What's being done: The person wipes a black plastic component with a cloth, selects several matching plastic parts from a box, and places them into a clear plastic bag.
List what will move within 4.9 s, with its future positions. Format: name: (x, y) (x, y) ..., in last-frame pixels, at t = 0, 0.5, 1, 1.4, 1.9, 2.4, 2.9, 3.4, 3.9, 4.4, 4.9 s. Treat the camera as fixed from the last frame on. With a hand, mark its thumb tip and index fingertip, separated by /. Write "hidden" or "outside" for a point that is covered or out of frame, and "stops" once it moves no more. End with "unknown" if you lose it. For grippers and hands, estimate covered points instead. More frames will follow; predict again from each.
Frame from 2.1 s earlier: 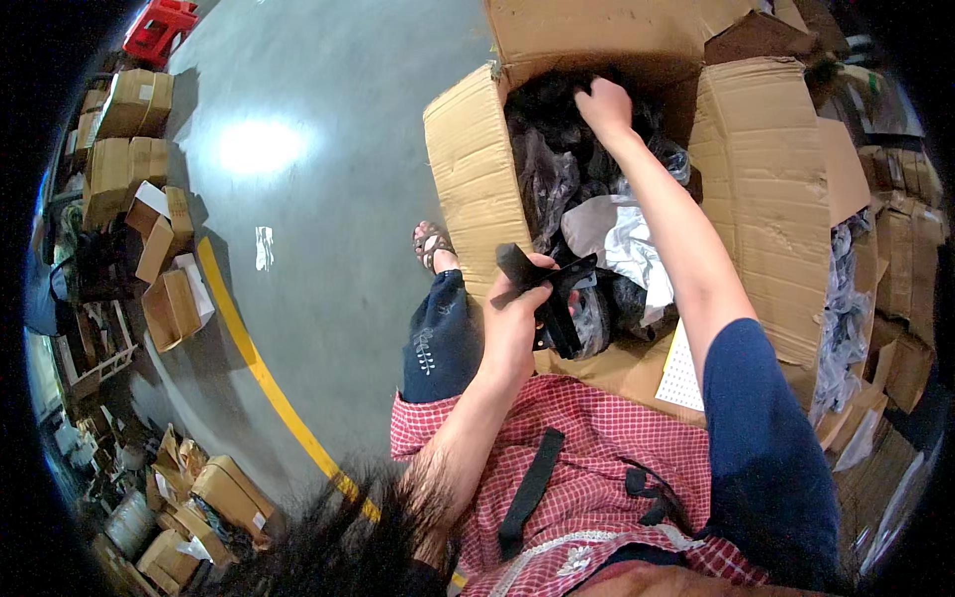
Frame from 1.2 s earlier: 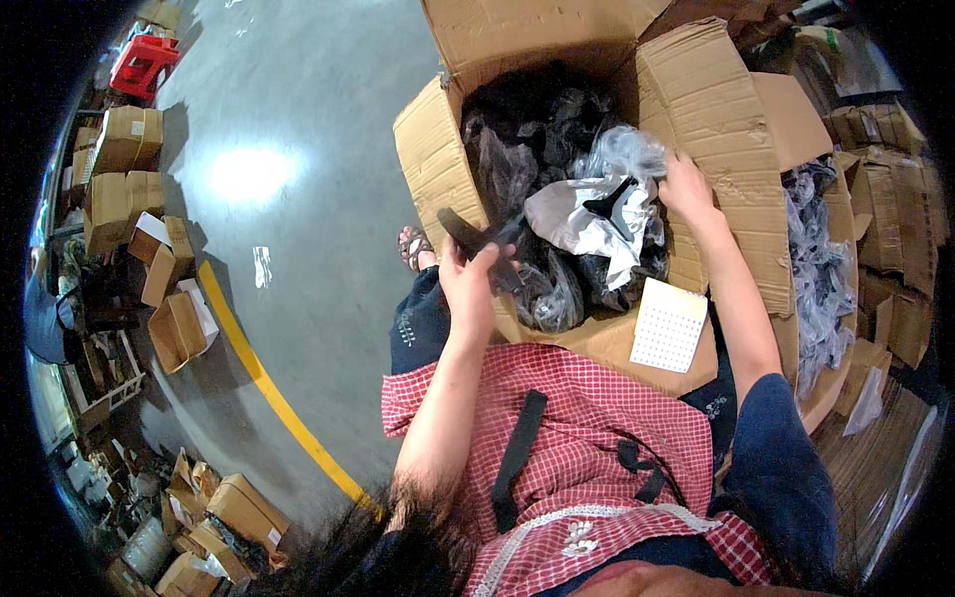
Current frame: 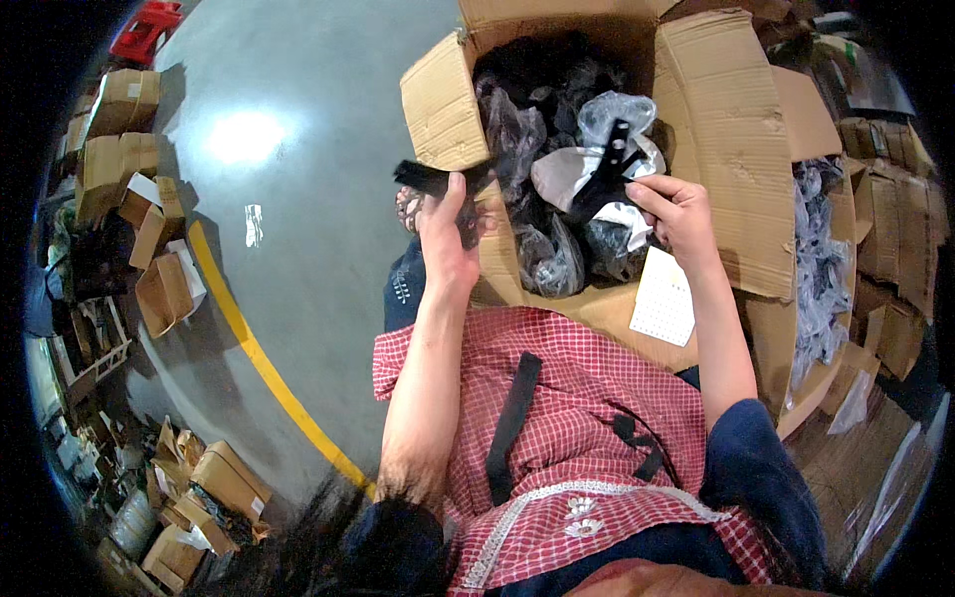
bunch of black Y-shaped parts: (455, 187) (515, 209) (534, 209) (532, 216) (515, 189) (492, 193) (480, 194) (506, 211) (535, 265) (522, 227) (526, 234)
white cloth: (589, 182) (589, 182) (589, 182) (589, 182) (589, 182) (589, 182) (589, 182) (589, 182) (589, 182) (603, 192) (636, 165)
black Y-shaped part: (606, 173) (592, 183) (597, 217) (589, 219) (565, 181) hidden hidden hidden hidden hidden hidden
black Y-shaped part: hidden hidden hidden hidden hidden hidden hidden (594, 204) (601, 228) hidden hidden
left hand: (452, 173)/(464, 169) (483, 164)/(541, 173) (500, 170)/(555, 190) (498, 169)/(553, 192) (470, 165)/(527, 156) (494, 192)/(491, 190) (492, 191)/(486, 188) (543, 211)/(544, 222) (567, 253)/(566, 256) (557, 219)/(555, 217) (561, 220)/(558, 213)
right hand: (630, 188)/(626, 189) (630, 196)/(626, 189) (630, 216)/(624, 204) (629, 214)/(619, 201) (601, 200)/(587, 192) (571, 153)/(568, 163) (547, 67)/(552, 65) (619, 189)/(615, 181) (619, 210)/(612, 201) (640, 156)/(656, 138) (650, 167)/(661, 150)

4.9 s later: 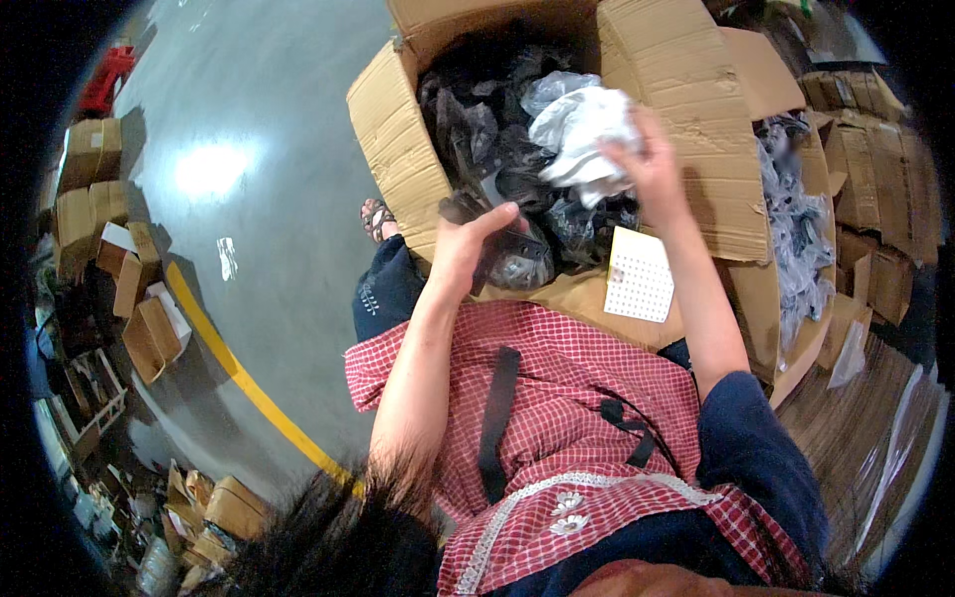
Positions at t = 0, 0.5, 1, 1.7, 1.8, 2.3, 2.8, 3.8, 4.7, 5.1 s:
bunch of black Y-shaped parts: (483, 227) (479, 227) (506, 271) (504, 273) (500, 270) (508, 252) (498, 269) (497, 258) (449, 216) (446, 216)
white cloth: (588, 142) (552, 181) (593, 149) (558, 196) (560, 197) (560, 171) (581, 239) (586, 197) (556, 190) (521, 117)
black Y-shaped part: hidden hidden (529, 217) (542, 220) (545, 220) (557, 223) (556, 228) (583, 208) hidden hidden
left hand: (516, 208)/(513, 201) (503, 232)/(502, 216) (526, 244)/(533, 253) (525, 256)/(531, 240) (526, 256)/(532, 241) (524, 281)/(547, 275) (515, 264)/(555, 267) (527, 225)/(539, 225) (446, 187)/(442, 180) (445, 194)/(452, 187)
right hand: (601, 142)/(611, 122) (526, 232)/(507, 229) (607, 130)/(601, 105) (534, 257)/(528, 247) (547, 258)/(523, 248) (574, 162)/(551, 160) (564, 216)/(540, 210) (590, 184)/(580, 150) (557, 164)/(555, 143) (493, 91)/(494, 71)

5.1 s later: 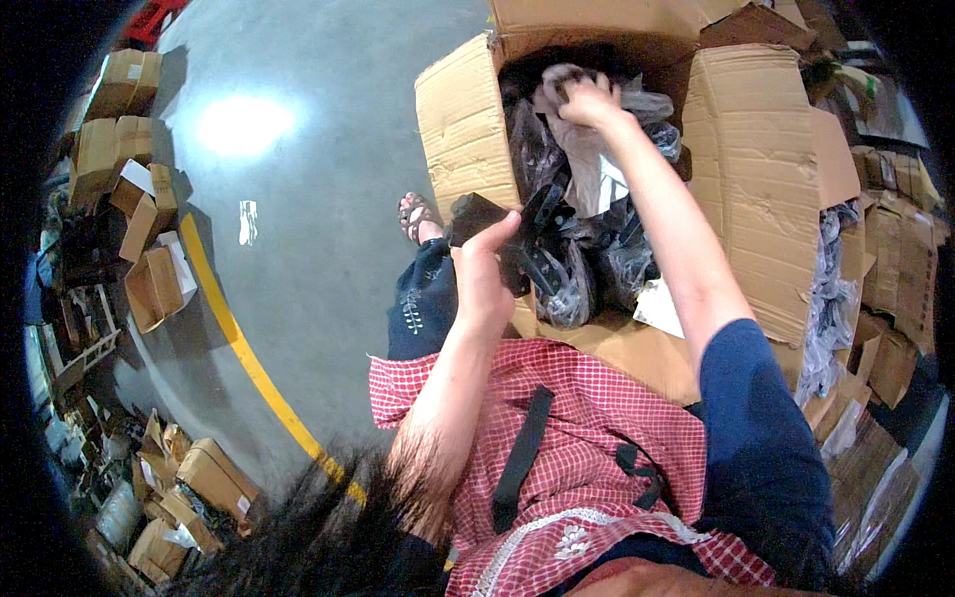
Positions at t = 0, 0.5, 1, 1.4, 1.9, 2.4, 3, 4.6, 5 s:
bunch of black Y-shaped parts: (504, 239) (545, 246) (580, 270) (574, 264) (585, 285) (590, 294) (580, 331) (672, 490) (672, 493)
white cloth: (585, 142) (608, 198) (621, 236) (629, 241) (643, 245) (615, 240) (669, 223) (621, 232) (621, 232)
black Y-shaped part: hidden hidden (639, 229) (630, 210) hidden hidden (638, 275) (743, 495) (726, 515)
left hand: (509, 216)/(516, 209) (575, 255)/(565, 232) (598, 290)/(599, 256) (592, 281)/(592, 252) (596, 302)/(596, 267) (593, 305)/(595, 266) (603, 321)/(597, 299) (676, 490)/(692, 460) (691, 494)/(696, 474)
right hand: (563, 110)/(566, 89) (620, 228)/(609, 200) (620, 268)/(613, 240) (648, 230)/(637, 218) (685, 211)/(667, 227) (616, 319)/(611, 262) (696, 280)/(725, 223) (719, 513)/(744, 515) (687, 532)/(713, 538)

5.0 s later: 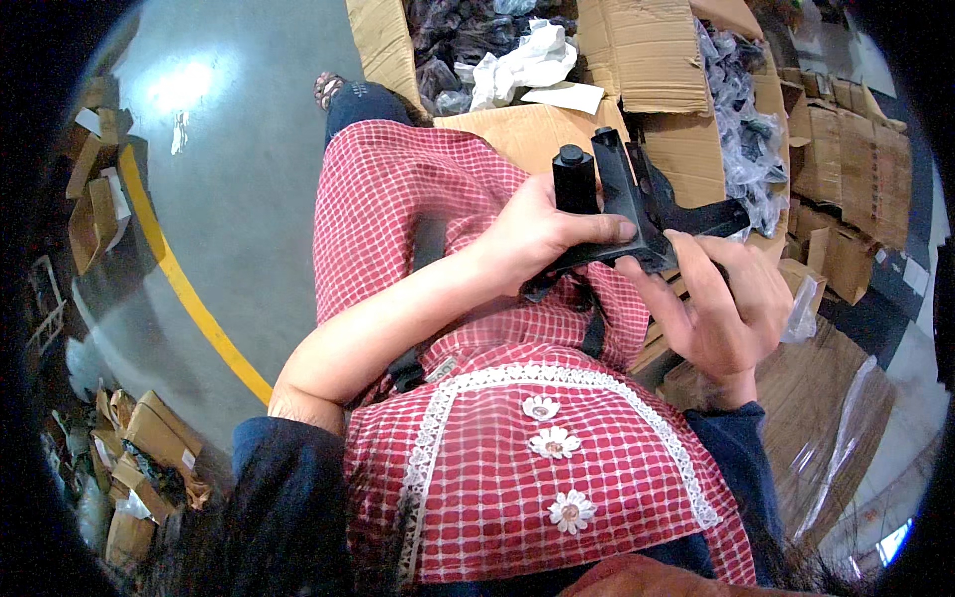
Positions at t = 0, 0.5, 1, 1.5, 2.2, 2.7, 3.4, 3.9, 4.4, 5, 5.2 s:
bunch of black Y-shaped parts: (597, 212) (609, 224) (613, 229) (611, 222) (593, 211) (581, 209) (573, 198) (577, 202) (569, 220) (579, 218) (577, 215)
black Y-shaped part: (679, 209) (710, 210) (701, 220) (696, 200) (694, 189) (686, 178) (728, 163) (748, 157) (649, 227) (654, 199) (649, 202)
left hand: (626, 232)/(626, 211) (599, 223)/(619, 206) (601, 232)/(618, 214) (595, 227)/(627, 225) (577, 172)/(627, 214) (584, 196)/(604, 214) (573, 193)/(593, 189) (572, 184)/(599, 221) (572, 198)/(597, 241) (591, 174)/(609, 208) (585, 162)/(607, 205)
right hand: (637, 269)/(675, 241) (672, 276)/(708, 247) (660, 287)/(689, 254) (670, 263)/(717, 239) (721, 236)/(725, 213) (704, 248)/(677, 226) (744, 237)/(722, 188) (767, 233)/(758, 193) (690, 274)/(679, 173) (645, 219)/(678, 151) (640, 228)/(679, 159)

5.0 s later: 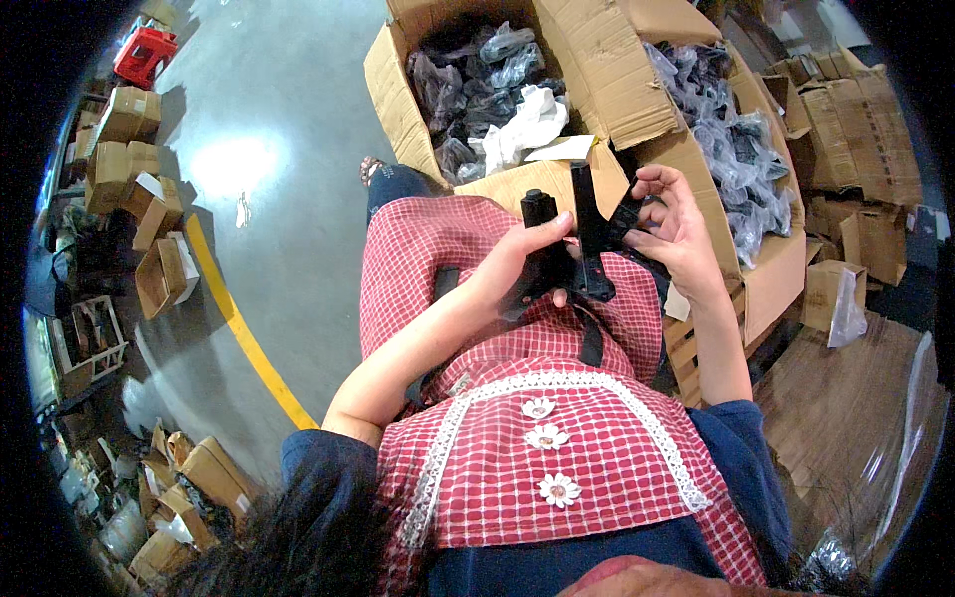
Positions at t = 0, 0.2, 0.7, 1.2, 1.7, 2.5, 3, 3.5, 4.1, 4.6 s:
bunch of black Y-shaped parts: (564, 251) (565, 250) (573, 280) (567, 292) (569, 286) (575, 253) (555, 268) (548, 238) (511, 187) (512, 187)
left hand: (563, 211)/(592, 238) (559, 203)/(592, 236) (580, 237)/(596, 263) (548, 198)/(594, 259) (565, 218)/(584, 261) (554, 211)/(582, 236) (542, 219)/(568, 222) (528, 190)/(560, 200) (514, 174)/(519, 163) (518, 206)/(512, 197)
right hand: (626, 241)/(640, 173) (622, 249)/(636, 179) (623, 242)/(598, 213) (608, 284)/(592, 271) (609, 254)/(590, 227) (613, 239)/(600, 213) (582, 236)/(557, 202) (576, 232)/(572, 220) (506, 253)/(521, 225) (500, 331)/(495, 326)

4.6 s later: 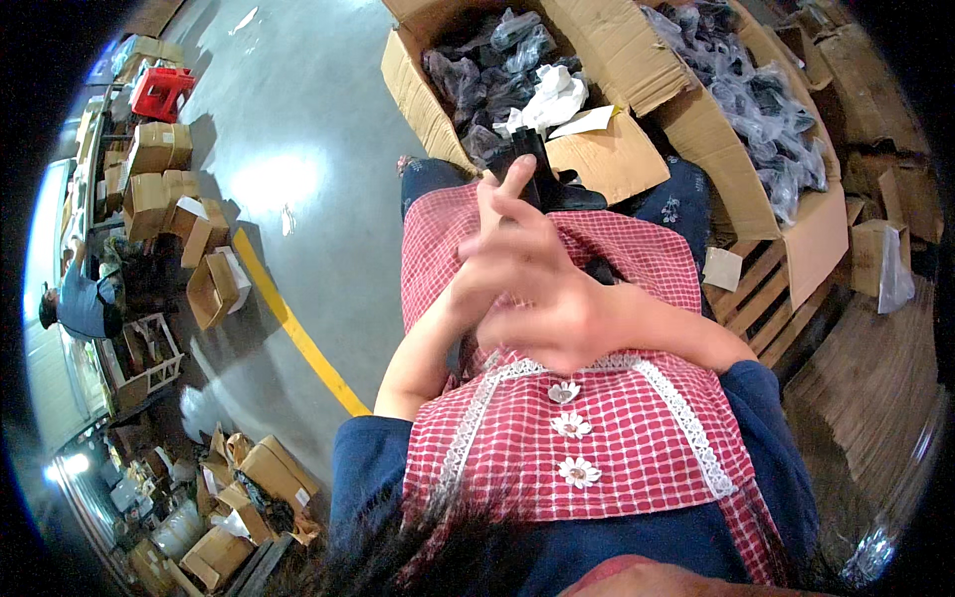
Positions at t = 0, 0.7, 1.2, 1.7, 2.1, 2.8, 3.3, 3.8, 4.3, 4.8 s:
bunch of black Y-shaped parts: (531, 172) (510, 189) (498, 185) (508, 187) (519, 170) (578, 159) (635, 192) (647, 196) (588, 161) (469, 118)
left hand: (539, 190)/(534, 182) (511, 164)/(516, 163) (483, 159)/(492, 156) (507, 166)/(513, 169) (522, 155)/(522, 160) (562, 172)/(583, 164) (616, 208)/(618, 219) (633, 228)/(636, 237) (581, 194)/(584, 203) (472, 149)/(493, 147)
right hand: (520, 314)/(511, 309) (566, 289)/(548, 271) (654, 189)/(648, 170) (504, 272)/(516, 215) (522, 212)/(530, 182) (562, 204)/(588, 140) (665, 205)/(631, 156) (644, 181)/(633, 149) (634, 117)/(631, 113) (615, 141)/(627, 119)

